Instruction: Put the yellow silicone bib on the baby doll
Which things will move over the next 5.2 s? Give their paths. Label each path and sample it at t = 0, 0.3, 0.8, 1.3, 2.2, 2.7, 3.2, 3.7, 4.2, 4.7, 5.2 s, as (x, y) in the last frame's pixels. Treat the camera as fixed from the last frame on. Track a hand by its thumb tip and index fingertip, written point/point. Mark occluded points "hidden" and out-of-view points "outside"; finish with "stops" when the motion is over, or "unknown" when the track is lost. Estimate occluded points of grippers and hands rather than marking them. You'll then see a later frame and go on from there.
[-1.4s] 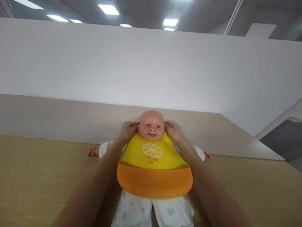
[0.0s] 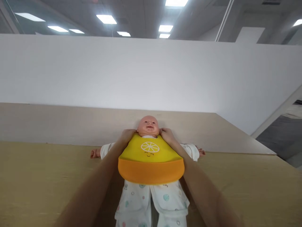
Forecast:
left hand: (138, 132)/(139, 134) (135, 137)/(136, 137) (134, 142)/(133, 138) (131, 140)/(132, 139) (105, 158)/(111, 149) (107, 159)/(113, 151) (121, 173)/(129, 162) (106, 160)/(110, 150) (105, 157)/(108, 148) (108, 159)/(112, 148) (107, 159)/(109, 151)
right hand: (160, 133)/(159, 135) (167, 139)/(165, 137) (167, 143)/(166, 137) (167, 142)/(165, 140) (192, 161)/(187, 149) (182, 165)/(177, 153) (180, 163)/(175, 152) (188, 160)/(186, 147) (192, 158)/(189, 148) (189, 159)/(186, 148) (189, 160)/(187, 149)

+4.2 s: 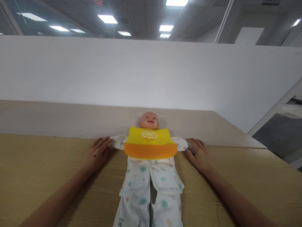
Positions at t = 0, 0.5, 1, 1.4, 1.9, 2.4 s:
left hand: (109, 148)/(111, 140) (112, 150)/(115, 140) (111, 150)/(113, 142) (110, 146)/(112, 139) (134, 120)/(136, 124) (136, 123)/(140, 124)
right hand: (188, 150)/(186, 141) (186, 150)/(183, 141) (186, 151)/(184, 142) (186, 149)/(184, 140) (164, 122)/(161, 126) (163, 124)/(159, 124)

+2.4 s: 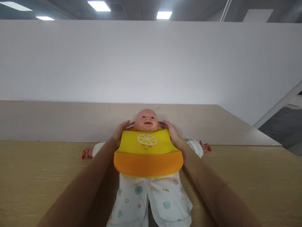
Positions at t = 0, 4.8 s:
yellow and orange silicone bib: (148, 151) outside
baby doll in white pajamas: (148, 180) outside
left hand: (131, 122)/(136, 123) outside

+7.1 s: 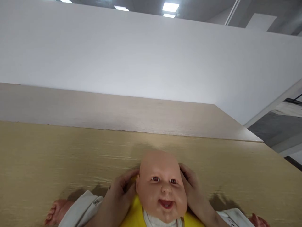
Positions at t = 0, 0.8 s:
yellow and orange silicone bib: (136, 218) outside

